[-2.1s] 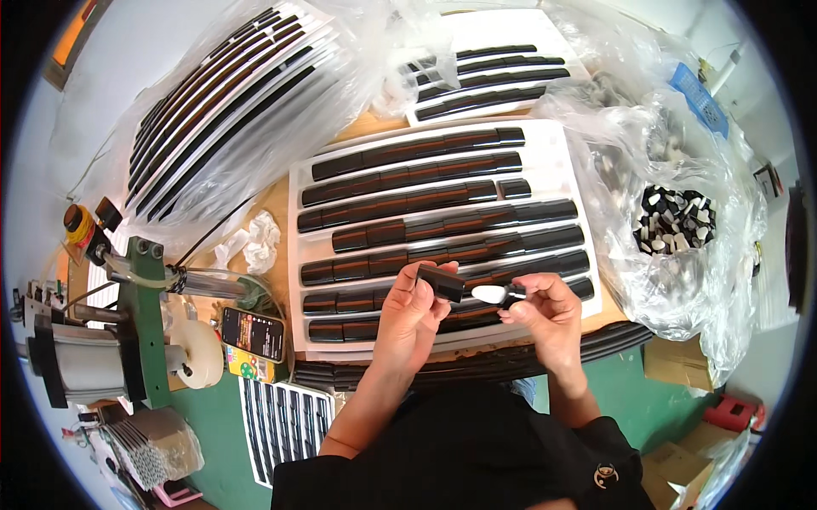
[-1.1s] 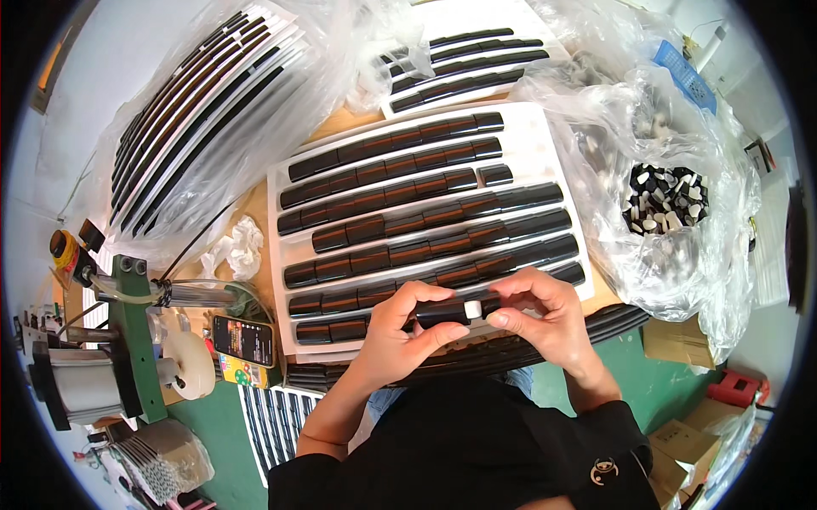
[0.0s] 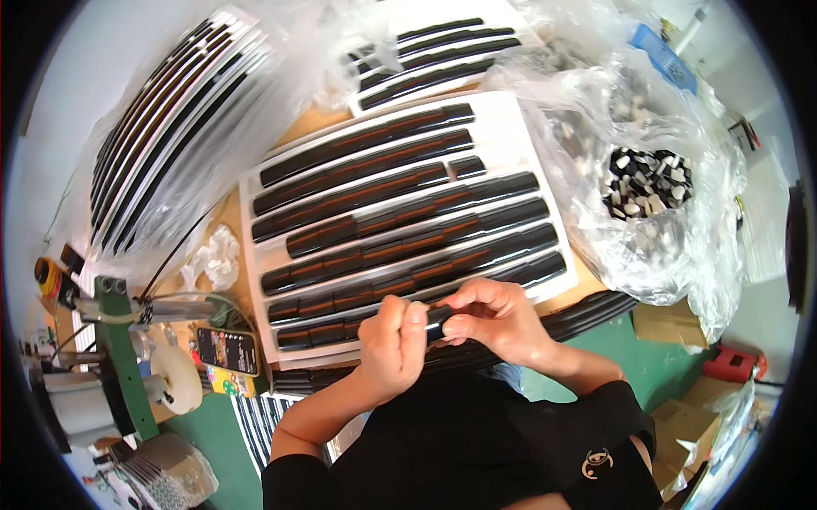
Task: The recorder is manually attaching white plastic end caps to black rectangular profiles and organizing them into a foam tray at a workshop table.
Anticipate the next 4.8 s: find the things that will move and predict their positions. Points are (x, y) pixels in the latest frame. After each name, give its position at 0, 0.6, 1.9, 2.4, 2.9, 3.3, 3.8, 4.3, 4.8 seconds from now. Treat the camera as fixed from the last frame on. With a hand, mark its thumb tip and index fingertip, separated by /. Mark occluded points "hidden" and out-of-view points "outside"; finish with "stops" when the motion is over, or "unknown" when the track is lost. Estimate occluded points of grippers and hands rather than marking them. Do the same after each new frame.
glossy black rectangular shell: (430, 325) (270, 260) hidden (271, 256) stops
glossy black rectangular shell: (467, 167) (467, 167) (467, 167) (471, 160) (482, 200) (454, 302) (462, 315) (465, 314) (465, 321)
white-tipped black end cap: hidden hidden (645, 191) (664, 219) (593, 245) (501, 276) (479, 303) (479, 307) (477, 319)
left hand: (422, 308)/(418, 317) (278, 263)/(273, 248) (293, 231)/(285, 223) (475, 178)/(481, 162) (488, 218)/(487, 192) (475, 313)/(472, 281) (458, 304)/(454, 301) (457, 299)/(449, 307) (454, 307)/(447, 318)
right hand: (448, 324)/(444, 311) (645, 207)/(642, 190) (647, 191)/(647, 196) (677, 221)/(661, 208) (609, 254)/(594, 230) (515, 289)/(515, 247) (490, 321)/(480, 280) (487, 322)/(477, 291) (480, 328)/(471, 303)

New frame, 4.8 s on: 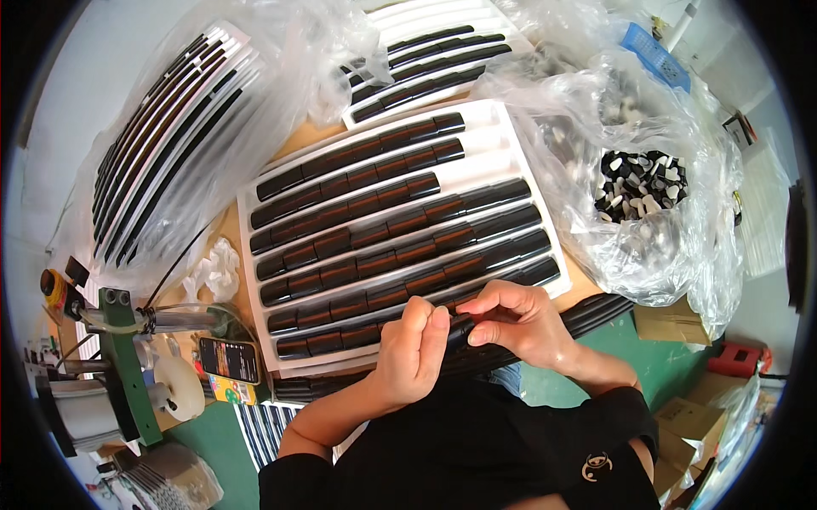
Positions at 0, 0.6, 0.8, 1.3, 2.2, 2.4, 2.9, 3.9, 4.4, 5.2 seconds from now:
glossy black rectangular shell: (454, 329) (501, 167) stops
glossy black rectangular shell: (423, 185) (423, 185) (423, 185) hidden hidden (440, 219) (441, 293) (443, 328) (446, 195) (458, 175)
white-tipped black end cap: hidden hidden hidden hidden (580, 251) (532, 271) (477, 298) (462, 324) hidden hidden
left hand: (443, 315)/(438, 326) (432, 245)/(424, 220) (423, 210)/(429, 197) (414, 197)/(436, 184) (472, 231)/(478, 209) (456, 224)/(442, 202) (455, 299)/(431, 275) (419, 307)/(423, 316) (413, 222)/(392, 198) (388, 205)/(395, 194)
right hand: (470, 335)/(462, 311) (517, 158)/(519, 156) (509, 161)/(516, 154) (629, 189)/(628, 185) (589, 262)/(587, 246) (541, 287)/(547, 263) (481, 316)/(484, 281) (463, 337)/(456, 311) (465, 194)/(468, 181) (606, 167)/(611, 168)

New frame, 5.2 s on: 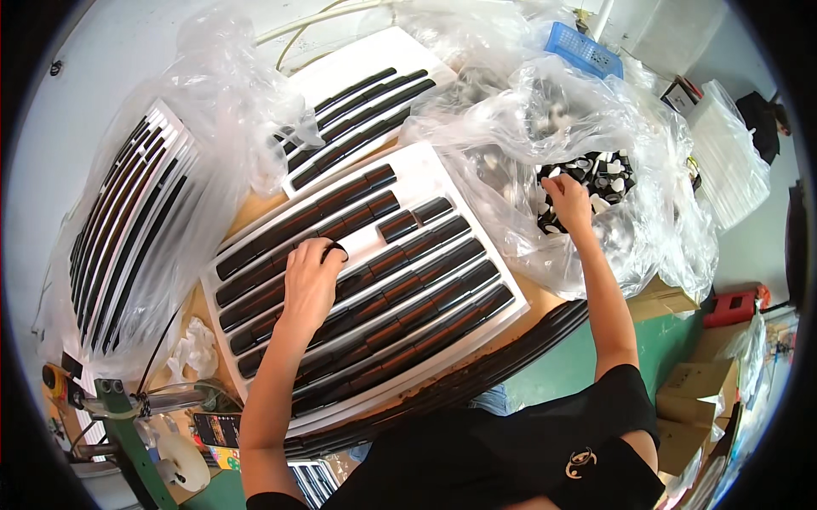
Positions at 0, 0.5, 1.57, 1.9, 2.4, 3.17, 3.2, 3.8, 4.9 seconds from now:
glossy black rectangular shell: (333, 251) (370, 343) (407, 374) (409, 375) (410, 376) (406, 320) (405, 311) (370, 239) (361, 246)
glossy black rectangular shell: (310, 273) (310, 273) (310, 273) (310, 273) (310, 273) (310, 273) (310, 273) (310, 273) (371, 367)
white-tipped black end cap: hidden (578, 193) (421, 367) (422, 367) (424, 370) hidden hidden hidden hidden
left hand: (338, 267)/(342, 256) (385, 345)/(375, 329) (399, 362)/(394, 367) (403, 363)/(397, 370) (401, 366)/(394, 375) (395, 322)/(387, 320) (389, 307)/(381, 305) (368, 232)/(356, 233) (395, 372)/(385, 342)
right hand: (547, 180)/(552, 180) (572, 193)/(572, 186) (431, 379)/(416, 355) (430, 379)/(415, 356) (430, 380)/(418, 359) (436, 318)/(421, 294) (448, 298)/(437, 273) (603, 191)/(611, 189) (427, 351)/(413, 327)

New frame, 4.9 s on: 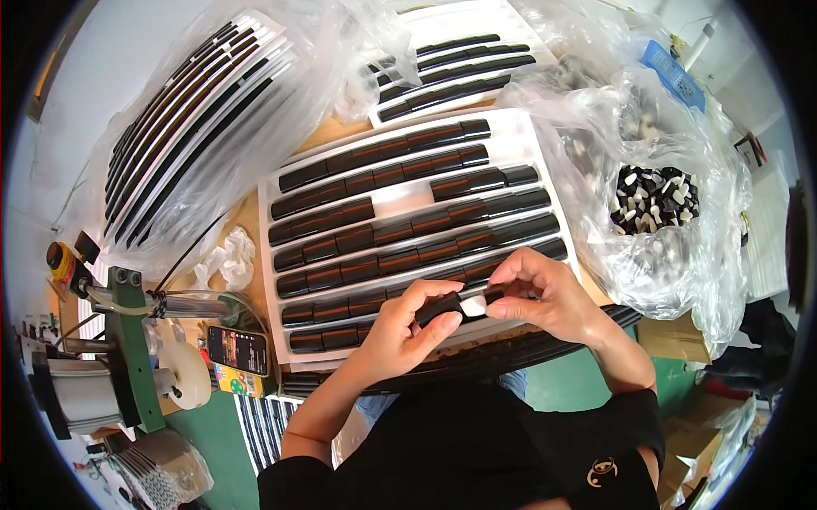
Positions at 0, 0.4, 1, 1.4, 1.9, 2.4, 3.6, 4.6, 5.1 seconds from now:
glossy black rectangular shell: (439, 310) (455, 327) (467, 332) (467, 338) (465, 265) (415, 194) stops
glossy black rectangular shell: (356, 209) (356, 209) (356, 209) (356, 209) (356, 209) (356, 209) (438, 290) (455, 328) (456, 331)
white-tipped black end cap: (481, 303) (479, 317) (482, 326) (481, 335) hidden hidden hidden hidden hidden
white-tipped black end cap: hidden hidden hidden hidden hidden hidden (481, 285) (486, 318) (482, 321)
left hand: (456, 323)/(453, 289) (462, 328)/(449, 312) (454, 322)/(448, 322) (454, 327)/(448, 330) (446, 267)/(440, 255) (419, 194)/(405, 188) (441, 289)/(428, 267) (459, 314)/(449, 312) (459, 313)/(448, 314)
right hand: (496, 307)/(488, 280) (489, 326)/(478, 295) (485, 339)/(480, 314) (483, 350)/(478, 323) (563, 225)/(556, 209) (628, 224)/(625, 209) (486, 306)/(489, 263) (484, 333)/(482, 300) (479, 337)/(478, 303)

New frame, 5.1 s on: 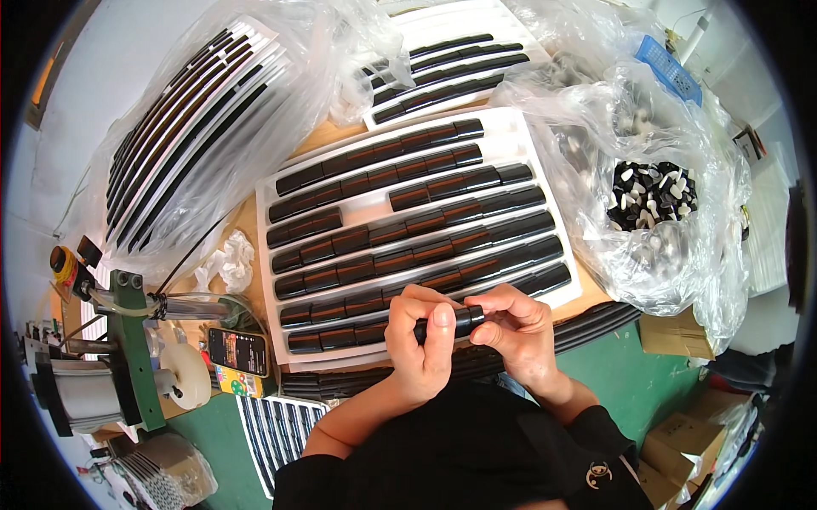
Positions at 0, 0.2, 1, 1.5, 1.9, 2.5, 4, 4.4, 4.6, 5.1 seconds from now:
glossy black rectangular shell: (447, 326) (446, 310) (444, 260) (373, 203) stops
glossy black rectangular shell: (325, 218) (325, 218) (325, 218) (325, 218) (351, 235) (397, 264) (442, 312) (450, 332) (448, 356) (440, 302)
white-tipped black end cap: (475, 317) (472, 306) (458, 256) hidden hidden hidden hidden hidden hidden hidden
white-tipped black end cap: hidden hidden hidden hidden hidden (520, 262) (473, 306) hidden hidden hidden
left hand: (451, 310)/(441, 311) (443, 294)/(438, 299) (429, 253)/(425, 244) (373, 201)/(362, 196) (346, 217)/(349, 209) (384, 260)/(384, 243) (447, 299)/(436, 298) (447, 316)/(471, 305) (432, 322)/(463, 344) (398, 282)/(421, 279)
right hand: (472, 334)/(471, 299) (472, 327)/(468, 289) (553, 231)/(549, 209) (627, 204)/(628, 190) (629, 207)/(631, 195) (535, 282)/(547, 248) (475, 323)/(471, 297) (469, 347)/(456, 285) (459, 382)/(426, 314) (506, 267)/(492, 242)

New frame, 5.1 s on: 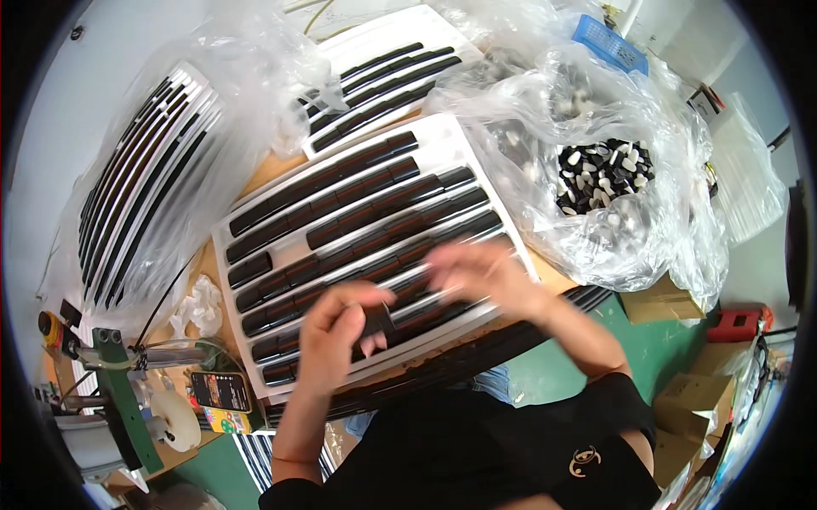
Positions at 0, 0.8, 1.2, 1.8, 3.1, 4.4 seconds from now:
glossy black rectangular shell: (374, 325) (295, 248) stops
glossy black rectangular shell: (259, 264) (262, 263) (264, 263) (321, 293) (404, 329) (385, 329)
left hand: (344, 308)/(368, 302) (292, 247)/(283, 237) (264, 271)/(270, 253) (328, 296)/(311, 269) (380, 320)/(399, 292) (365, 308)/(381, 292)
right hand: (456, 276)/(438, 253) (580, 169)/(584, 157) (583, 169)/(572, 152) (594, 180)/(589, 168) (419, 315)/(412, 304) (389, 368)/(396, 290)

